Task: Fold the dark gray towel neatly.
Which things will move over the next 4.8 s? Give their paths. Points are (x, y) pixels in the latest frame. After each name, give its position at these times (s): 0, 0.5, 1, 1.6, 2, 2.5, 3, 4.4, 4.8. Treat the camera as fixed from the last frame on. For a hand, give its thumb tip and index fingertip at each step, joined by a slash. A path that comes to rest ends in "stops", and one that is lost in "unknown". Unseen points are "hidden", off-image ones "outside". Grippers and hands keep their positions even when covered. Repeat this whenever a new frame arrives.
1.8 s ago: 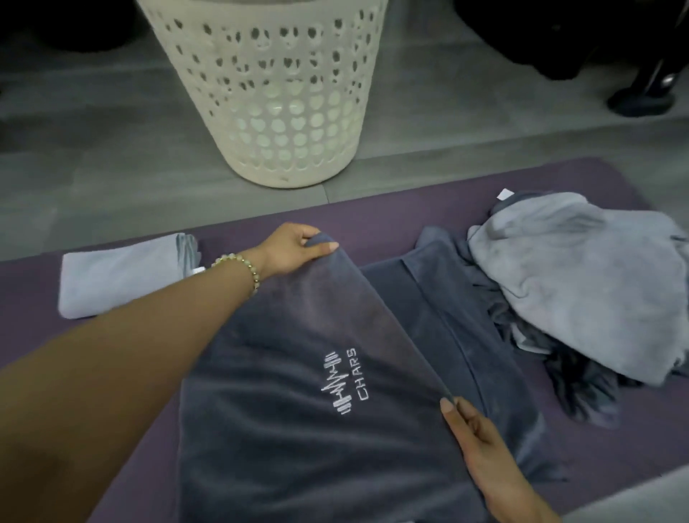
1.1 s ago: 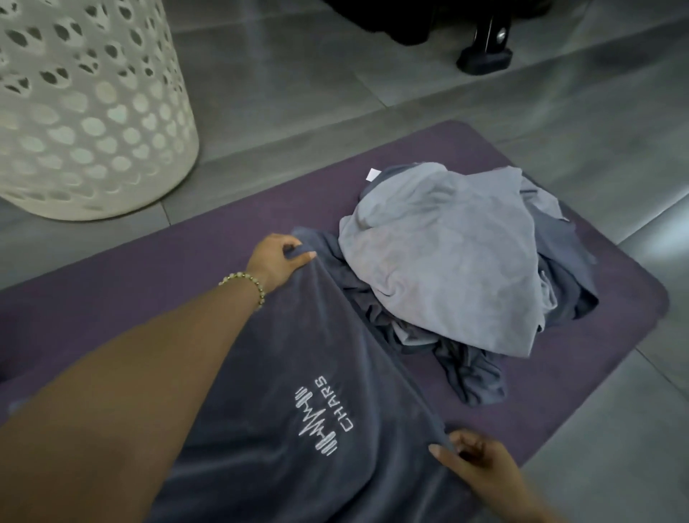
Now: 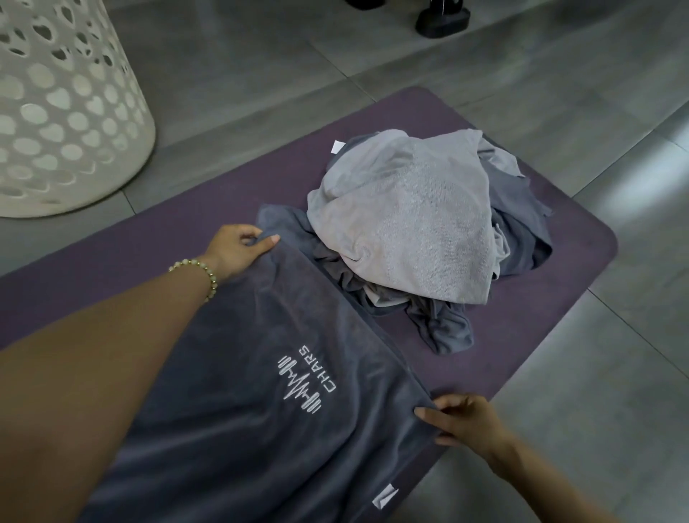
dark gray towel with logo: (269, 399) (190, 435) hidden hidden hidden hidden hidden (133, 476) (136, 448)
left hand: (279, 236)/(273, 245) (58, 192)/(65, 234) unknown
right hand: (416, 412)/(426, 415) (423, 357)/(421, 367) unknown

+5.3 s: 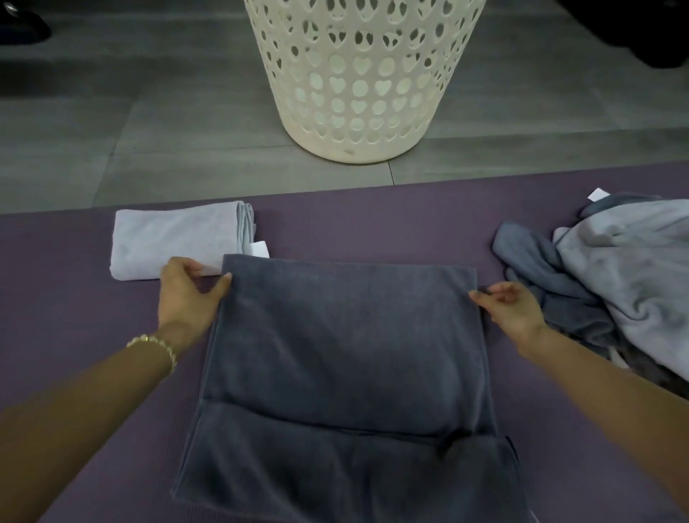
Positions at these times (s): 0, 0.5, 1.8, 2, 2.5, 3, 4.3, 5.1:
dark gray towel with logo: (350, 388) (354, 398) (357, 411) (357, 412) (357, 396) (356, 385) (358, 388) (359, 391)
left hand: (232, 275)/(210, 269) (266, 458)/(251, 435) (237, 454)/(236, 456) (243, 389)/(242, 404) (222, 320)/(228, 331) (231, 321)/(221, 345) (289, 390)/(278, 348) (294, 337)/(279, 301)
right hand: (469, 292)/(481, 291) (446, 476)/(456, 462) (501, 449)/(480, 428) (472, 385)/(469, 391) (466, 314)/(463, 323) (456, 305)/(464, 326) (358, 398)/(360, 358) (399, 334)/(399, 295)

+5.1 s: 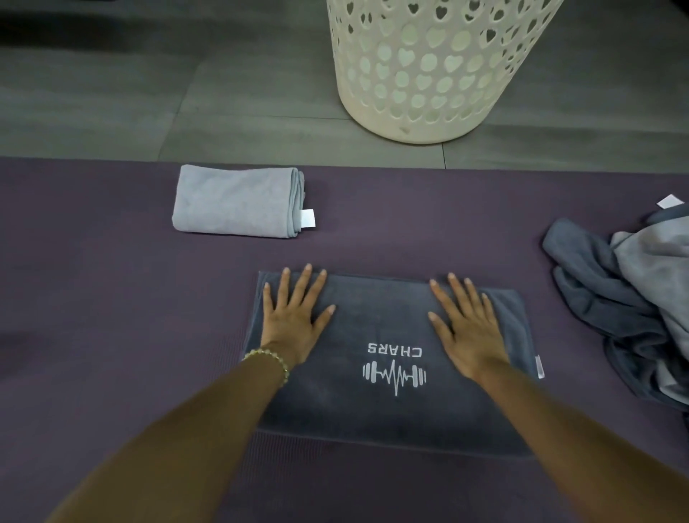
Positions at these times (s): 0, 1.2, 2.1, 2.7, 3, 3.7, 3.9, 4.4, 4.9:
dark gray towel with logo: (390, 362) (400, 358) (453, 368) (475, 371) (471, 371) (462, 372) (468, 373) (465, 369) (470, 373)
left hand: (333, 303)/(322, 268) (235, 311)/(267, 318) (414, 336)/(403, 294) (460, 330)/(441, 288) (455, 332)/(439, 283) (439, 318)/(417, 273) (447, 318)/(419, 273) (454, 380)/(419, 325) (447, 343)/(429, 334)
right hand: (436, 314)/(439, 277) (259, 334)/(274, 328) (494, 341)/(485, 335) (515, 317)/(521, 318) (520, 343)/(529, 359) (471, 329)/(488, 286) (488, 318)/(514, 285) (494, 395)/(519, 346) (492, 353)/(498, 358)

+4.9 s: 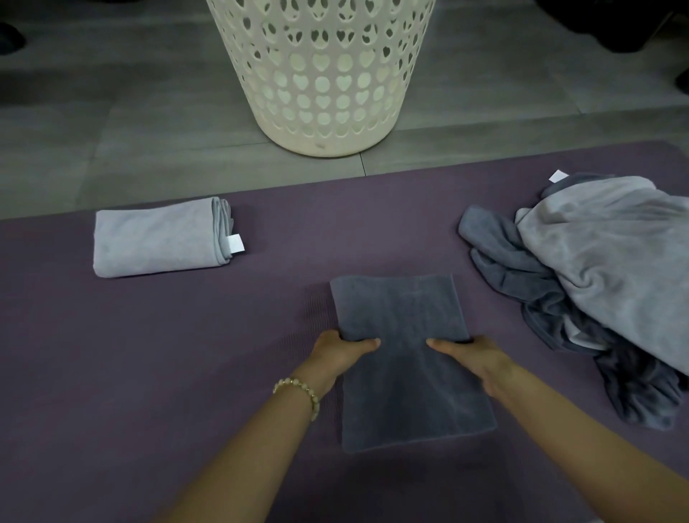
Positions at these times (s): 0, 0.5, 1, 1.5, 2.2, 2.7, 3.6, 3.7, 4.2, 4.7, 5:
dark gray towel with logo: (407, 361) (386, 356) (360, 258) (373, 373) (366, 391) (361, 406) (364, 393) (358, 382) (209, 318) (201, 298) (199, 300)
left hand: (380, 338)/(367, 332) (345, 312)/(355, 319) (292, 200)/(309, 221) (310, 327)/(309, 367) (317, 337)/(295, 354) (348, 361)/(353, 326) (325, 357)/(314, 367) (317, 348)/(311, 358) (90, 282)/(139, 313) (96, 272)/(109, 303) (103, 272)/(96, 291)
right hand: (423, 338)/(433, 341) (443, 332)/(411, 343) (409, 232)/(392, 238) (412, 359)/(398, 356) (406, 368)/(413, 371) (373, 371)/(374, 357) (394, 389)/(398, 398) (387, 373)/(388, 382) (208, 287)/(235, 291) (190, 265)/(210, 281) (182, 265)/(202, 228)

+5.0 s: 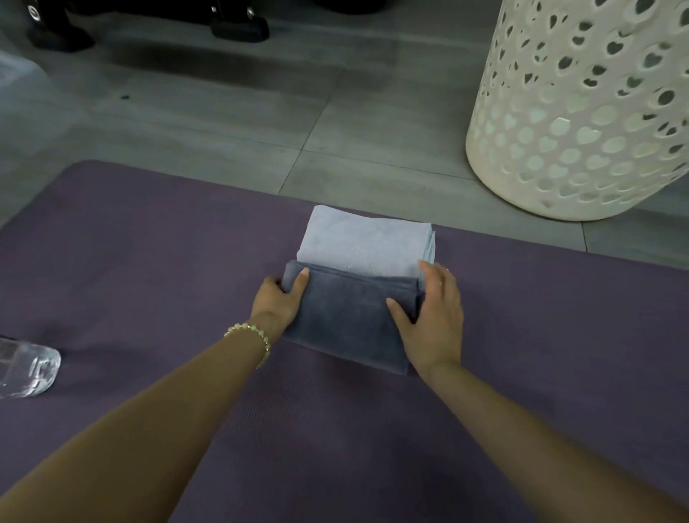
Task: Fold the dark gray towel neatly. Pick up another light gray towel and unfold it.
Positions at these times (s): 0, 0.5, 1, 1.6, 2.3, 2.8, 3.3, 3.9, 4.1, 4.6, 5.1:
dark gray towel with logo: (350, 316) (356, 321) (339, 303) stops
left hand: (306, 270)/(285, 280) (348, 307)/(339, 262) (451, 319)/(430, 266) outside outside unknown
right hand: (391, 295)/(422, 263) (375, 320)/(391, 274) (537, 329)/(545, 282) outside outside unknown

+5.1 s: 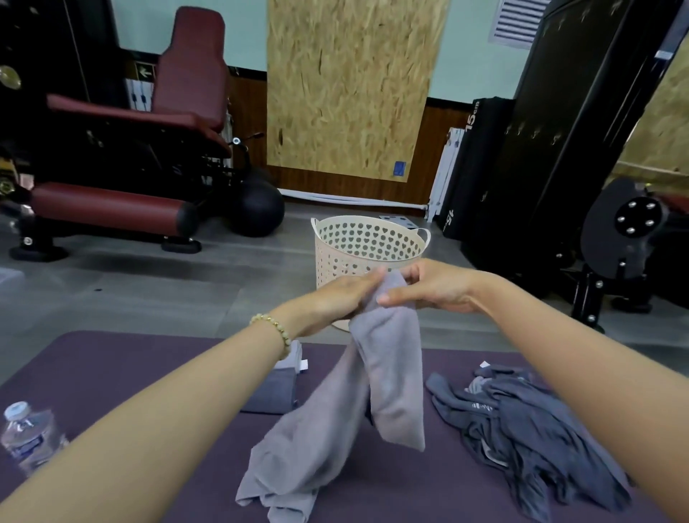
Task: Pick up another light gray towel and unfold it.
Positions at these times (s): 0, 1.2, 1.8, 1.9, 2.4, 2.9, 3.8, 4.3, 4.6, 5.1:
light gray towel: (350, 399) (256, 120) (261, 166) (297, 198) (411, 363) (445, 424) (423, 448) (357, 445) (327, 452) (275, 463)
left hand: (390, 267)/(398, 295) outside outside (248, 37)/(253, 60) (407, 280)/(406, 281) (446, 364)/(444, 367) (418, 379)/(408, 380) (300, 386)/(296, 396) (218, 422)/(209, 426) (164, 485)/(156, 475)
right hand: (379, 302)/(369, 297) outside (346, 71)/(340, 98) (380, 141)/(371, 164) (467, 379)/(459, 393) (495, 449)/(515, 475) (492, 460)/(495, 458) (380, 414)/(383, 411) (300, 407)/(301, 408) (212, 447)/(219, 437)

